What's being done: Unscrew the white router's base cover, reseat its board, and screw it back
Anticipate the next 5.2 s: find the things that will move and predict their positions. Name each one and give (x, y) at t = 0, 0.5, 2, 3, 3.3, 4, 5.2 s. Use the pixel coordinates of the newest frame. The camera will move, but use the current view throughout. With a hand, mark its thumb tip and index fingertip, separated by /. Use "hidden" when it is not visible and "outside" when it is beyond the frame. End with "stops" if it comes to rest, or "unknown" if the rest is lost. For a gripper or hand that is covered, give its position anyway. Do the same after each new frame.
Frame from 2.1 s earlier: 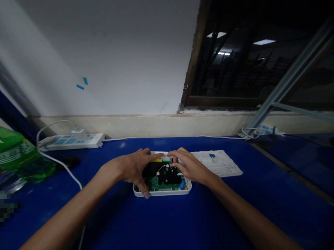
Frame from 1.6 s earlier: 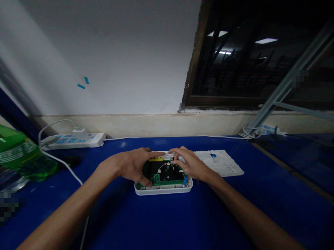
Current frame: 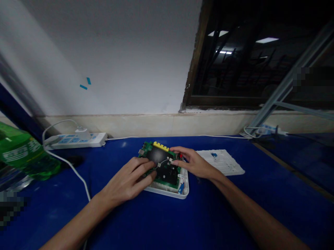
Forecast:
green circuit board: (162, 167) (164, 150) (160, 162) (158, 164) (160, 162) (161, 157) (159, 155)
left hand: (147, 172)/(156, 171) (150, 191)/(155, 153) (149, 159)/(151, 149) (146, 159)/(144, 142) (139, 149)/(141, 142) (147, 157)/(147, 160) (143, 154)/(141, 149)
right hand: (173, 163)/(168, 150) (179, 154)/(179, 145) (175, 182)/(169, 149) (175, 182)/(167, 152) (176, 168)/(167, 159) (177, 155)/(174, 147) (176, 158)/(182, 151)

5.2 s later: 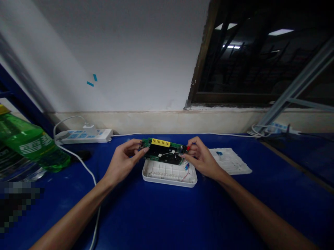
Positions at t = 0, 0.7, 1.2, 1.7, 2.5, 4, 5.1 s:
green circuit board: (164, 151) (162, 158) (167, 163) (168, 165) (171, 168) (171, 169) (172, 171)
left hand: (149, 150)/(146, 145) (149, 147)/(147, 148) (154, 151)/(152, 151) (156, 154)/(154, 156) (157, 156)/(152, 147) (157, 180)/(159, 150) (160, 176)/(158, 150)
right hand: (182, 155)/(188, 149) (187, 151)/(184, 138) (190, 154)/(190, 157) (180, 158)/(183, 156) (183, 158)/(184, 159) stops

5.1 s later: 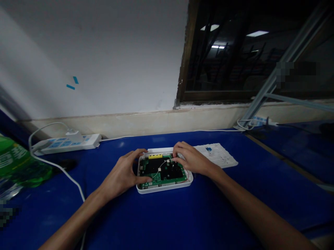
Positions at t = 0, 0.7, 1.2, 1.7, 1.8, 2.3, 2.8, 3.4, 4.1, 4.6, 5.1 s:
white perforated router base cover: (214, 156) (214, 158) (209, 144) (159, 148) (156, 147) (153, 147) (149, 150) (149, 154) (148, 158) stops
white router shell: (165, 174) (170, 177) (164, 183) stops
blue fiber connector: hidden hidden hidden hidden hidden hidden hidden (178, 144) (169, 147) (168, 153) (167, 152)
left hand: (151, 178)/(148, 152) (179, 186)/(183, 156) (179, 158)/(178, 143) (144, 152)/(144, 141) (141, 151)/(141, 141) (138, 150)/(138, 140) (135, 150)/(137, 140) (136, 152)/(139, 141) (136, 149)/(139, 141) stops
right hand: (174, 158)/(175, 159) (205, 150)/(206, 148) (206, 142)/(207, 141) (189, 135)/(189, 134) (190, 142)/(192, 142) (188, 160)/(187, 157) (186, 159)/(183, 157) (176, 152)/(177, 151) (175, 150)/(172, 150) (176, 155)/(175, 158) (175, 154)/(175, 157)

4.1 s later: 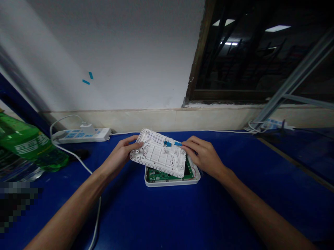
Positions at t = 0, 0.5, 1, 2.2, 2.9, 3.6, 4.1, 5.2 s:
left hand: (146, 144)/(149, 136) (148, 144)/(150, 137) (148, 144)/(151, 138) (149, 147)/(154, 143) (147, 145)/(152, 143) (147, 144)/(151, 143) (147, 145)/(152, 143) (141, 140)/(156, 141)
right hand: (183, 147)/(180, 148) (184, 152)/(183, 155) (183, 152)/(183, 155) (179, 150)/(178, 151) (179, 150)/(177, 149) (181, 152)/(177, 152) (181, 150)/(177, 151) (178, 149)/(173, 138)

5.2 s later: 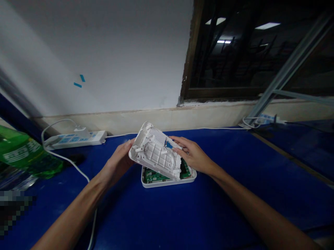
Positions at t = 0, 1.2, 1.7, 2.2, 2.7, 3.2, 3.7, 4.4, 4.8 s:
white perforated router base cover: (156, 151) (163, 162) (167, 165) stops
left hand: (134, 141)/(151, 142) (151, 151)/(148, 134) (156, 182)/(161, 154) (155, 175)/(160, 151) (154, 179)/(158, 149) (155, 179)/(159, 148) (156, 179)/(160, 150) (156, 172)/(159, 151) (153, 163)/(157, 156)
right hand: (174, 149)/(168, 138) (180, 182)/(168, 149) (183, 185)/(170, 154) (186, 178)/(174, 149) (187, 176)/(175, 148) (185, 176)/(173, 146) (184, 176)/(174, 151) (184, 170)/(176, 148) (193, 162)/(197, 158)

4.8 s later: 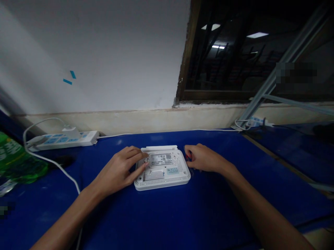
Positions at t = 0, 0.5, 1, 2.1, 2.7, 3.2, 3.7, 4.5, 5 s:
clear screwdriver handle: (191, 164) (189, 159) (187, 160) (176, 162) (181, 147) (173, 158) (174, 158) (174, 168) (201, 146)
screwdriver shaft with red collar: (188, 154) (183, 151) (178, 148) (160, 166) (142, 147) (141, 151) (149, 159) (155, 168) (187, 148)
left hand: (146, 165)/(151, 157) (146, 163)/(151, 156) (146, 164)/(151, 157) (153, 172)/(159, 169) (142, 152)/(145, 147) (147, 153)/(144, 149) (153, 161)/(153, 159) (158, 165)/(153, 150) (151, 166)/(155, 157)
right hand: (186, 163)/(191, 159) (184, 153)/(191, 152) (184, 161)/(179, 147) (172, 168)/(167, 163) (176, 146)/(174, 143) (168, 161)/(163, 154) (168, 162)/(165, 156) (163, 174)/(157, 168) (189, 150)/(189, 149)

